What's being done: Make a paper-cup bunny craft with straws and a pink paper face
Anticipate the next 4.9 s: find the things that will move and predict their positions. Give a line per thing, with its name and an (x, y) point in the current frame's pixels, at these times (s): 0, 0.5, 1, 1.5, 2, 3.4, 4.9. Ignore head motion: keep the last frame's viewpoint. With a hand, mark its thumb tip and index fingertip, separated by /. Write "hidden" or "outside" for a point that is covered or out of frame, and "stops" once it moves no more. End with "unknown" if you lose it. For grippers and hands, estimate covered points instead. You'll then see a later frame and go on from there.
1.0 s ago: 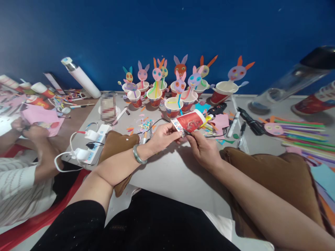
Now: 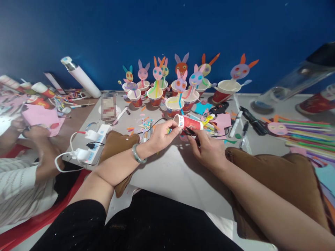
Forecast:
red paper cup: (188, 124) (185, 127) (185, 129) (184, 130) (184, 130) (178, 143) (175, 147)
black tweezers: (191, 132) (190, 132) (190, 132) (189, 132) (189, 132) (186, 135) (184, 138)
right hand: (189, 137)/(191, 132) (188, 136)/(192, 135) (189, 136)/(193, 136) (189, 136)/(192, 136) (189, 136)/(191, 136) (188, 139)/(190, 139) (185, 142)/(185, 144)

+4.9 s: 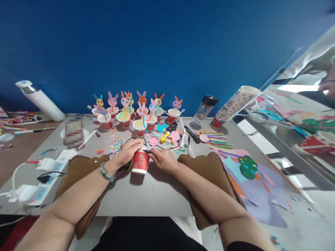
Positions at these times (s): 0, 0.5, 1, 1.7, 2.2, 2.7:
red paper cup: (141, 160) (140, 158) (140, 163) (144, 163) (149, 162) (152, 163)
black tweezers: (148, 152) (159, 154) (159, 150) (159, 145) (163, 144) (165, 147)
left hand: (144, 145)/(139, 150) (141, 142)/(138, 147) (147, 147)/(142, 152) (147, 147)/(142, 153) (150, 150)/(147, 155) (150, 158)/(148, 158)
right hand: (149, 155)/(150, 157) (155, 154)/(156, 161) unknown

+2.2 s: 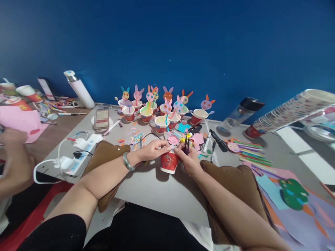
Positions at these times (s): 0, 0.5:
left hand: (173, 149)/(168, 153) (171, 157)/(169, 156)

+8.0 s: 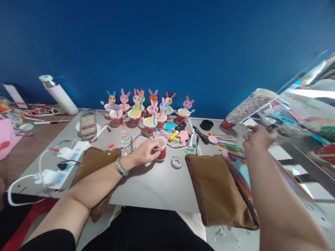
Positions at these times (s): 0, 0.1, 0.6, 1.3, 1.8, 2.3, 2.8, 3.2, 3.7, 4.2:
red paper cup: (160, 148) (161, 147) (160, 148) (159, 146) (157, 142) (158, 143) (158, 144) (160, 139) (160, 140) (160, 142)
black tweezers: (270, 128) (264, 127) (168, 142) (179, 140) (170, 144) (168, 145) stops
left hand: (159, 152)/(156, 152) (160, 150)/(157, 150) (161, 147)/(158, 147) (160, 147)/(161, 132) (160, 146)/(155, 131) (163, 148)/(154, 137) (164, 148)/(155, 141) (161, 143)/(159, 144) stops
right hand: (248, 125)/(255, 120) (241, 124)/(244, 122) (160, 144)/(161, 142) (170, 140)/(171, 139) (167, 146)/(169, 150) (167, 147)/(169, 150) (167, 147)/(168, 152) (166, 147)/(166, 150) stops

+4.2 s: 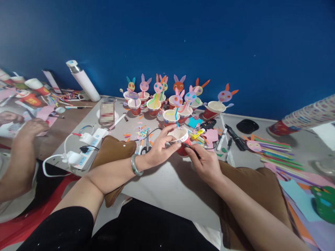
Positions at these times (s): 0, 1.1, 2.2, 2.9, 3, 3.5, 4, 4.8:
red paper cup: (181, 142) (174, 160) (171, 163) (170, 165) (171, 164) (180, 162) (178, 158) (181, 145)
black tweezers: (188, 146) (185, 151) (184, 154) (269, 140) (295, 141) (196, 147) (192, 150) (196, 152)
left hand: (180, 143)/(180, 145) (178, 152)/(178, 152) (174, 154)/(172, 154) (173, 158)/(169, 157) (173, 159)/(170, 158) (182, 156)/(178, 156) (184, 156)/(178, 151) (182, 148)/(179, 146)
right hand: (187, 149)/(186, 152) (187, 154)/(189, 157) (187, 156)/(191, 161) (281, 130)/(265, 140) (318, 129)/(294, 141) (188, 147)/(190, 144) (184, 150)/(190, 157) (187, 149)/(188, 154)

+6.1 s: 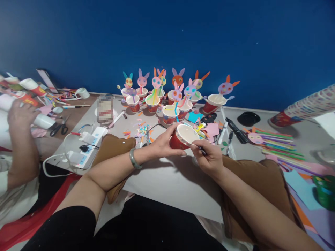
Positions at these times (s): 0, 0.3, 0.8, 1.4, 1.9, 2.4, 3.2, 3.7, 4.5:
red paper cup: (183, 137) (180, 136) (181, 137) (180, 140) (180, 152) (180, 147) (181, 147) (178, 139) (179, 140)
black tweezers: (202, 150) (202, 152) (199, 150) (198, 147) (197, 146) (199, 144) (200, 144) (188, 143) (212, 138)
left hand: (187, 156)/(184, 125) (182, 151)/(181, 127) (184, 151)/(182, 125) (184, 150)/(184, 131) (184, 151)/(185, 149) (183, 146)/(180, 144) (181, 143)/(181, 141) (177, 136)/(176, 136) (178, 137)/(175, 137)
right hand: (190, 146)/(190, 149) (190, 148)/(189, 140) (190, 148)/(186, 146) (189, 144)/(189, 148) (188, 145)/(187, 147) (189, 142)/(190, 145) (189, 142)/(191, 138) (184, 144)/(186, 147) (197, 136)/(211, 143)

